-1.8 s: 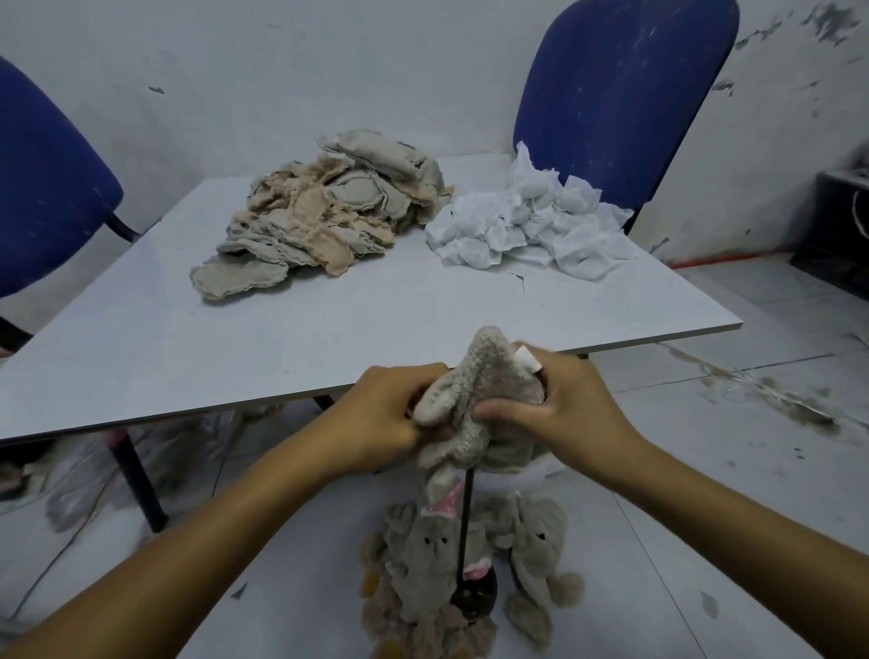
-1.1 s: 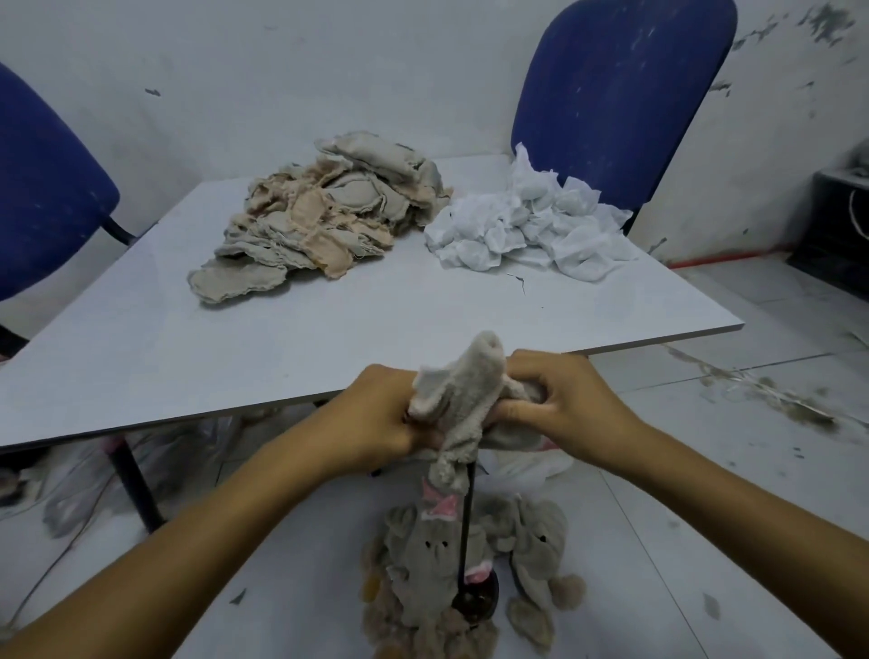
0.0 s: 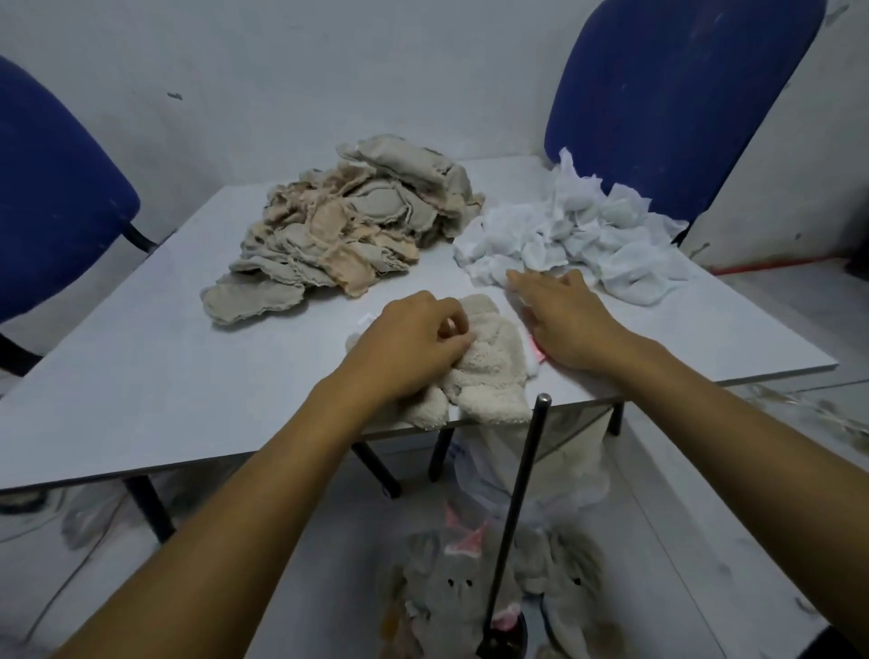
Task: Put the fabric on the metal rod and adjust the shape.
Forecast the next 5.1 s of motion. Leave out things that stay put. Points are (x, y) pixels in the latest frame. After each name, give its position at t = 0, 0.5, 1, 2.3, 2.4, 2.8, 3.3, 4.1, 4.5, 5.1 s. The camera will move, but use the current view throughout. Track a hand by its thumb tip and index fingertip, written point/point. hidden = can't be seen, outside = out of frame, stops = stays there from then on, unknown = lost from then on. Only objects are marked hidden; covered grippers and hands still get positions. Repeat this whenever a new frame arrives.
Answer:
grey plush toy skin with pink hat: (482, 364) (496, 362) (460, 415) (457, 405) (459, 404) (463, 400) (456, 398) (463, 394) (464, 392) (477, 375)
small white fabric pouch: (539, 258) (536, 265) (498, 323) (489, 359) (493, 359) (491, 356) (487, 348) (477, 350) hidden hidden
left hand: (465, 334)/(466, 331) (467, 309)/(467, 308) (472, 348)/(486, 341) (464, 333)/(466, 324) (466, 333)/(466, 322) (466, 329)/(466, 320) (467, 327)/(465, 318) (462, 321)/(460, 315) (468, 325)/(464, 318) (474, 310)/(470, 305)
right hand: (528, 310)/(513, 280) (528, 270)/(538, 267) (487, 343)/(491, 300) (473, 359)/(469, 338) (470, 353)/(466, 340) (479, 351)/(461, 346) (475, 353)/(471, 331) (467, 359)/(467, 326) (472, 341)/(466, 336) (513, 340)/(521, 318)

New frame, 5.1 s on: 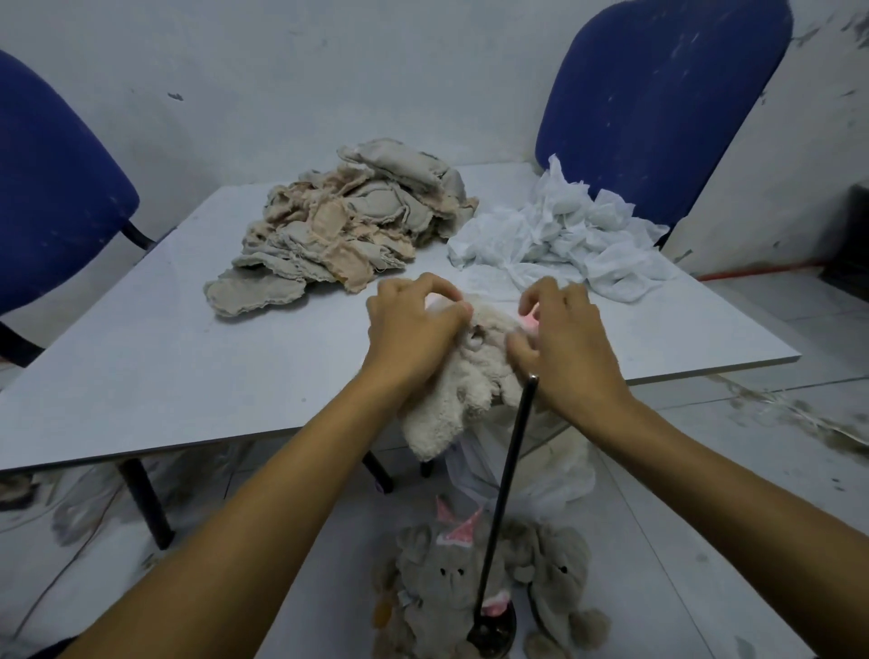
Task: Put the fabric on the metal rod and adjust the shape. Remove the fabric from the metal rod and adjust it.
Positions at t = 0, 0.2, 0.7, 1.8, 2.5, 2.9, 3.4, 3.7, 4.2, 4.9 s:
grey plush toy skin with pink hat: (468, 374) (453, 384) (485, 343) (467, 569) stops
bunch of tan fabric pieces: (335, 238) (335, 238) (335, 238) (335, 238) (334, 221) (373, 229) (331, 225) (339, 226) (382, 168) (476, 296)
flat grey inside-out fabric piece: hidden hidden hidden hidden hidden (387, 269) (384, 305) (384, 305) (380, 288) (345, 285)
left hand: (469, 302)/(465, 299) (464, 310)/(450, 304) (468, 332)/(456, 321) (398, 327)/(382, 280) (353, 264)/(348, 218) (377, 262)/(382, 218) (335, 238)/(317, 186) (343, 244)/(335, 240) (395, 185)/(390, 195) (464, 318)/(466, 272)
right hand: (504, 331)/(512, 311) (492, 340)/(502, 275) (538, 328)/(543, 253) (435, 339)/(419, 325) (348, 238)/(338, 206) (381, 235)/(381, 232) (333, 251)/(341, 204) (338, 255)/(349, 226) (398, 204)/(417, 208) (483, 316)/(473, 305)

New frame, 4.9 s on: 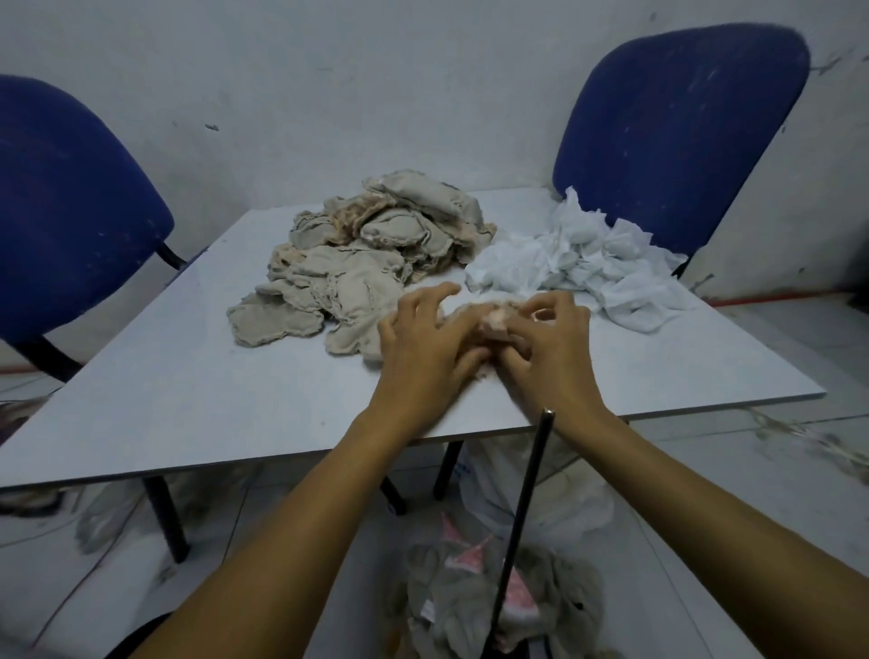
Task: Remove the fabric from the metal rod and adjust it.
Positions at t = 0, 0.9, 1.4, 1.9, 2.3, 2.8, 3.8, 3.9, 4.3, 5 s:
tan plush paw with orange pad: hidden (482, 300) (496, 321) (493, 310) (490, 291) (497, 278) (465, 309) (464, 347) (465, 543) hidden
tan plush paw with orange pad: hidden hidden hidden hidden hidden hidden (503, 298) (503, 294) (508, 280) (498, 270)
left hand: (481, 346)/(484, 301) (478, 308)/(481, 289) (491, 354)/(485, 329) (487, 309)/(474, 320) (479, 294)/(472, 290) (478, 275)/(473, 297) (443, 311)/(481, 299) (446, 328)/(480, 339) (459, 339)/(477, 322) (489, 291)/(486, 252)
right hand: (500, 344)/(490, 333) (488, 310)/(485, 301) (501, 323)/(509, 318) (492, 320)/(503, 323) (495, 291)/(510, 304) (509, 281)/(520, 288) (516, 300)/(511, 298) (521, 294)/(520, 291) (525, 281)/(525, 265) (516, 264)/(522, 240)

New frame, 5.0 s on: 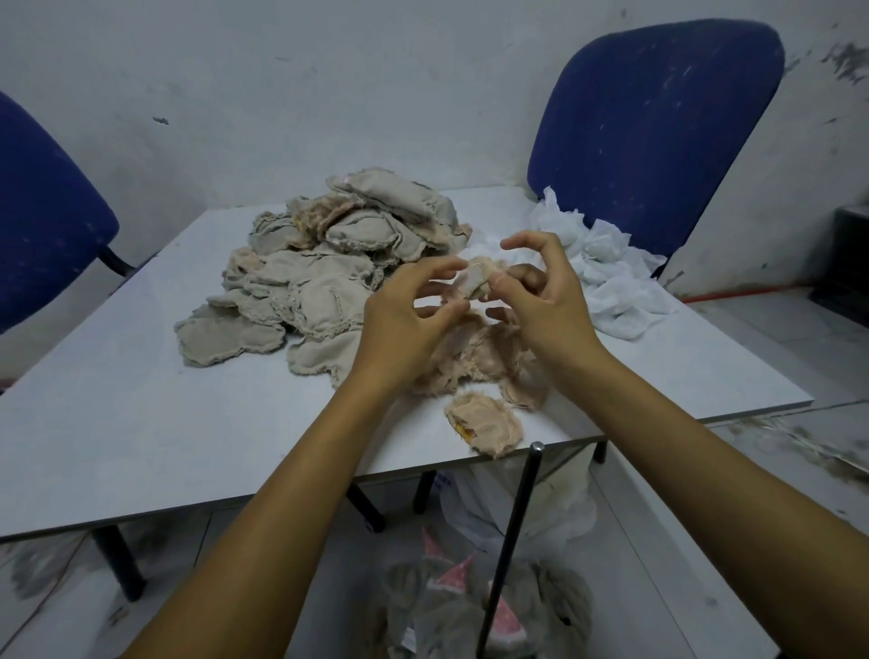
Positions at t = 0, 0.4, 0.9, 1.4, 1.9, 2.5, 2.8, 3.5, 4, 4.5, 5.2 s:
tan plush paw with orange pad: (475, 279) (454, 309) (466, 324) (458, 330) (462, 326) hidden hidden hidden hidden hidden hidden
tan plush paw with orange pad: (483, 423) (483, 423) (483, 423) (483, 423) (483, 423) (457, 392) (470, 369) (485, 351) (484, 347) (470, 349) (495, 345)
left hand: (465, 301)/(462, 258) (440, 286)/(454, 276) (466, 324)/(463, 319) (450, 304)/(435, 315) (436, 333)/(421, 342) (433, 392)/(452, 367) (455, 381)/(459, 361) (487, 371)/(467, 372) (491, 370)/(487, 343) (472, 340)/(439, 357) (449, 379)/(465, 362)
right hand: (495, 272)/(501, 245) (462, 320)/(461, 280) (470, 329)/(477, 320) (454, 350)/(445, 350) (466, 345)/(493, 343) (487, 396)/(473, 379) (489, 352)/(478, 351) (483, 351)/(486, 363) (489, 351)/(484, 348) (482, 352)/(472, 364) (501, 347)/(497, 334)

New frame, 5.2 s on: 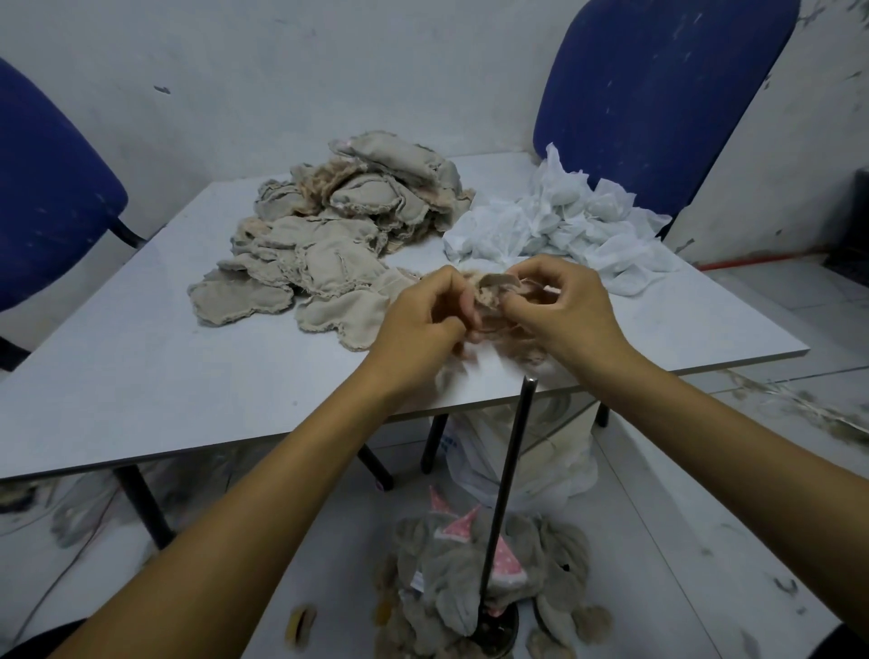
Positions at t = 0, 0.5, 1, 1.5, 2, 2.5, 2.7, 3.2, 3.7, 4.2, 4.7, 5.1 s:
tan plush paw with orange pad: (494, 295) (494, 310) (462, 310) (472, 327) (477, 293) (492, 307) (492, 300) (484, 307) hidden hidden hidden hidden
tan plush paw with orange pad: hidden hidden hidden hidden hidden hidden hidden hidden (515, 334) (509, 335) (484, 335) (489, 327)
left hand: (451, 331)/(465, 313) (495, 320)/(488, 305) (478, 303)/(485, 322) (483, 299)/(505, 312) (457, 303)/(487, 274) (488, 315)/(490, 306) (495, 319)/(489, 310) (491, 322)/(481, 303) (490, 337)/(496, 332) (496, 336)/(499, 326) (497, 351)/(489, 339) (479, 316)/(469, 322)
right hand: (501, 300)/(497, 287) (495, 303)/(487, 279) (477, 321)/(464, 280) (478, 318)/(483, 304) (481, 302)/(477, 300) (489, 309)/(487, 304) (489, 304)/(497, 306) (492, 321)/(503, 304) (511, 355)/(516, 318) (506, 350)/(502, 322) (500, 326)/(503, 333) (491, 343)/(496, 352)

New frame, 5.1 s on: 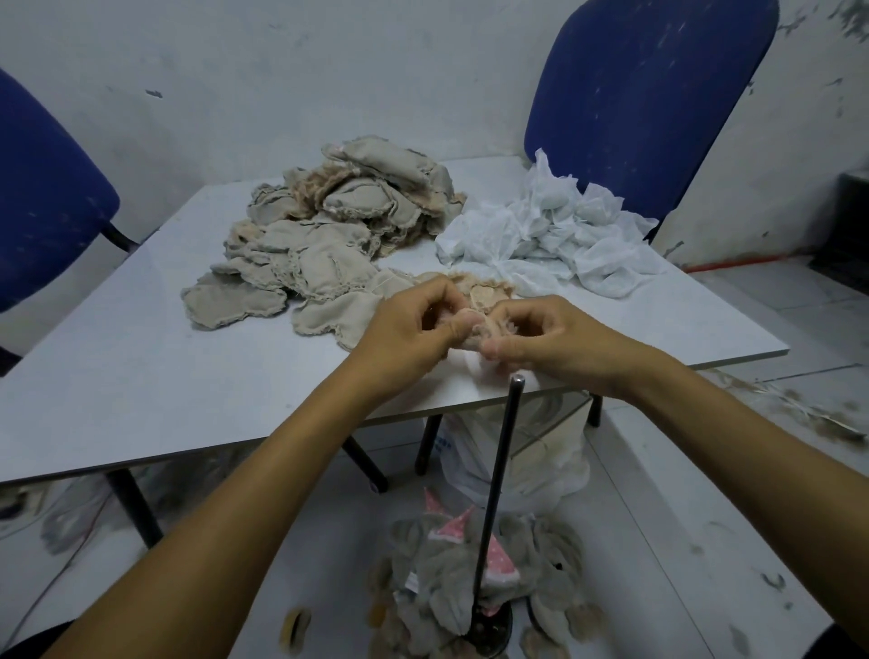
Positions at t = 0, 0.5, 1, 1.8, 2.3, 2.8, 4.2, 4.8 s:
tan plush paw with orange pad: (479, 329) (481, 306) (480, 377) hidden hidden hidden hidden hidden
tan plush paw with orange pad: hidden hidden (449, 308) (470, 323) (467, 321) (471, 319) (495, 294) (450, 298)
tan inside-out paw with stitched circle: hidden hidden hidden (454, 352) (469, 381) stops
left hand: (470, 318)/(460, 324) (483, 323)/(456, 333) (431, 332)/(436, 324) (460, 322)/(457, 322) (460, 326)/(447, 329) (474, 333)/(473, 312) (472, 302)/(465, 308) (452, 308)/(459, 287)
right hand: (482, 345)/(487, 353) (482, 321)/(503, 322) (496, 339)/(471, 321) (463, 327)/(466, 314) (466, 314)/(474, 312) (486, 300)/(483, 287) (487, 294)/(535, 314) (474, 339)/(480, 302)

